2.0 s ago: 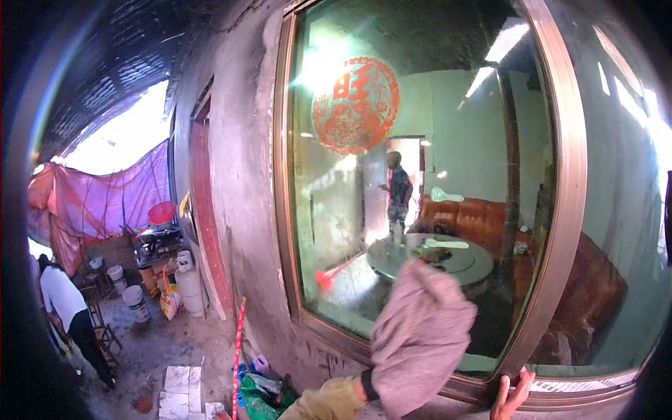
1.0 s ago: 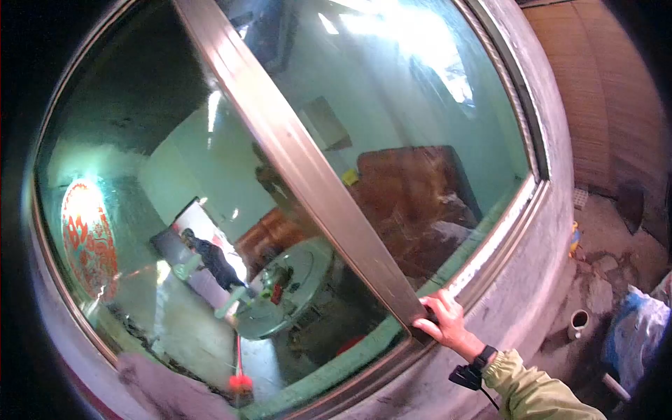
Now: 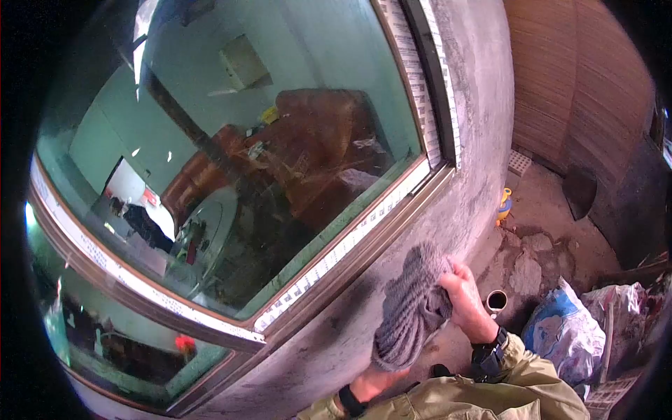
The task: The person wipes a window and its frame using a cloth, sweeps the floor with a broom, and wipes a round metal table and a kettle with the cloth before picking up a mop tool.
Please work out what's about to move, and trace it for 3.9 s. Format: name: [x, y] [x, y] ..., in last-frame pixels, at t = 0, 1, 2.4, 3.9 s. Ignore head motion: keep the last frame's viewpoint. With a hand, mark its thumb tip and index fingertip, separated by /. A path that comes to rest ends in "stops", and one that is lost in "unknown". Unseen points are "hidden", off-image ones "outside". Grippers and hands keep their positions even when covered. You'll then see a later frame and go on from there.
grey cloth: [413, 307] [292, 313] [297, 336] [426, 242]
left hand: [421, 356]/[423, 332] [222, 340]/[203, 328] [220, 343]/[213, 332] [405, 217]/[405, 197]
right hand: [436, 277]/[425, 258] [290, 333]/[270, 318] [303, 343]/[289, 324] [420, 262]/[415, 249]

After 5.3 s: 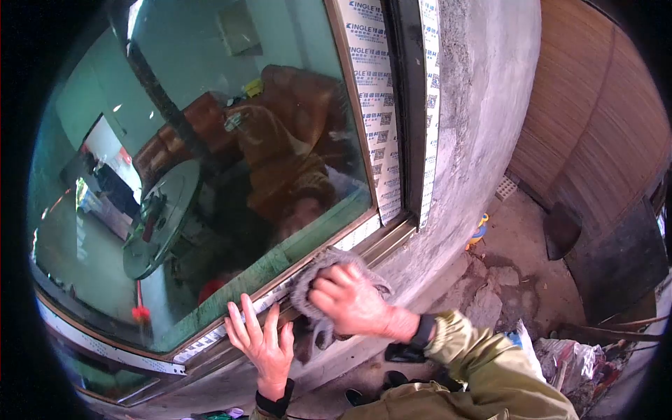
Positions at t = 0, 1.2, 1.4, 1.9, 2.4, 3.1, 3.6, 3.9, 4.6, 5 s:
grey cloth: [328, 297] [395, 303] [439, 273] [378, 293] [266, 370] [201, 379] [252, 388] [163, 411] hidden hidden
left hand: [288, 320]/[272, 305] [310, 325]/[286, 305] [308, 321]/[283, 302] [344, 297]/[327, 277] [291, 402]/[237, 375] [200, 384]/[190, 382] [271, 391]/[248, 372] [167, 413]/[159, 402] unknown
right hand: [330, 310]/[321, 292] [433, 267]/[418, 260] [463, 251]/[450, 233] [395, 273]/[396, 245] [281, 355]/[263, 330] [222, 369]/[204, 368] [245, 390]/[212, 381] [256, 386]/[219, 371] [402, 164]/[426, 133] [428, 168]/[437, 146]

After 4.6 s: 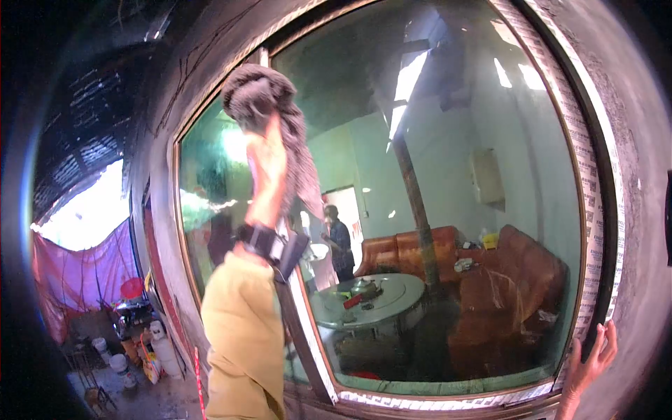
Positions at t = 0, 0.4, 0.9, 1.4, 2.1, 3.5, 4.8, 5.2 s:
grey cloth: [271, 121] [253, 64] [352, 16] [533, 131] [305, 73] [500, 383] [453, 340] [378, 298]
left hand: [277, 106]/[253, 97] [254, 42]/[251, 54] [372, 3]/[352, 11] [541, 159]/[560, 118] [330, 80]/[304, 72] [502, 382]/[517, 372] [441, 357]/[467, 342] [359, 299]/[361, 293]
right hand: [588, 341]/[605, 323] [599, 346]/[607, 331] [595, 345]/[601, 337] [594, 345]/[597, 341] [593, 349]/[600, 335] [587, 349]/[595, 344] [589, 349]/[598, 337] [591, 346]/[599, 335]

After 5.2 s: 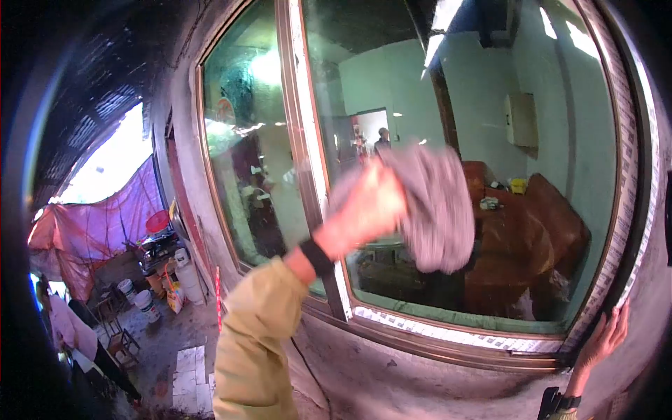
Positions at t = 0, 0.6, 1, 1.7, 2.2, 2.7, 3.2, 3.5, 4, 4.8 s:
grey cloth: [415, 202] [365, 257] [364, 229] [528, 199] [525, 261] [541, 308] [397, 282] [393, 176] [527, 168] [300, 258]
left hand: [395, 200]/[397, 194] [379, 264]/[348, 229] [367, 222]/[336, 197] [512, 204]/[547, 189] [513, 261]/[551, 246] [555, 315]/[572, 300] [391, 288]/[411, 269] [381, 181]/[382, 130] [528, 143]/[545, 137] [309, 251]/[315, 234]
right hand: [608, 314]/[618, 303] [609, 314]/[618, 304] [609, 314]/[616, 306] [606, 316]/[612, 306] [601, 314]/[610, 303] [604, 313]/[608, 299] [604, 310]/[610, 297] [605, 314]/[607, 300] [604, 309]/[604, 301] [383, 295]/[382, 287]

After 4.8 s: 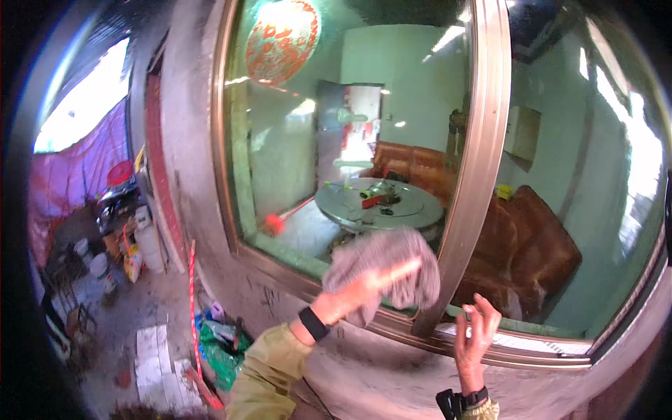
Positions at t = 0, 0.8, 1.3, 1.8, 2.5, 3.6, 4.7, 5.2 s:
grey cloth: [384, 270] [361, 279] [238, 179] [324, 251] outside [355, 230] [526, 317] [473, 326]
left hand: [398, 260]/[417, 237] [359, 266]/[387, 279] [242, 175]/[233, 158] [330, 268]/[332, 247] outside [337, 230]/[373, 213] [523, 326]/[545, 321] [468, 333]/[494, 323]
right hand: [464, 314]/[471, 306] [462, 298]/[467, 286] [464, 297]/[471, 285] [435, 301]/[466, 287] [442, 312]/[472, 305] [450, 397]/[466, 389] outside outside

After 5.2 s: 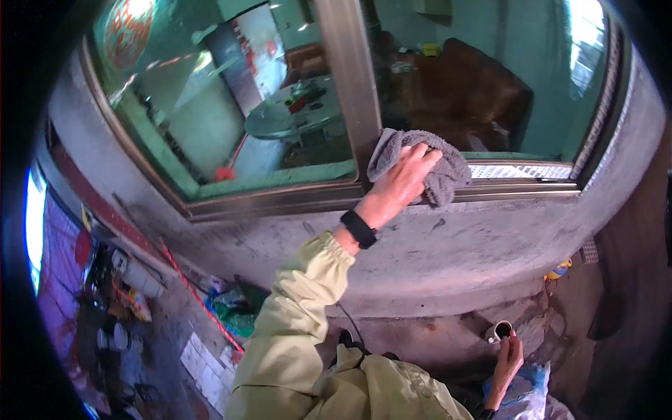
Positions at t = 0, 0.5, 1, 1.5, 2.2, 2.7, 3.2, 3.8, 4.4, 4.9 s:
grey cloth: [420, 164] [318, 175] [245, 209] [210, 211] [311, 330] [237, 413] outside [208, 419] [168, 399] [135, 351]
left hand: [419, 173]/[440, 153] [331, 178]/[332, 143] [239, 213]/[230, 187] [212, 198]/[202, 203] [301, 325]/[295, 314] [232, 416]/[235, 418] outside outside [156, 400]/[163, 403] [132, 345]/[135, 348]
right hand: [506, 338]/[511, 330] [488, 314]/[490, 305] [469, 308]/[472, 297] [452, 292]/[455, 281] [411, 299]/[408, 289] [315, 295]/[319, 296] [229, 321]/[233, 315] [208, 295]/[209, 294] [148, 301]/[150, 299] [169, 316]/[172, 313]

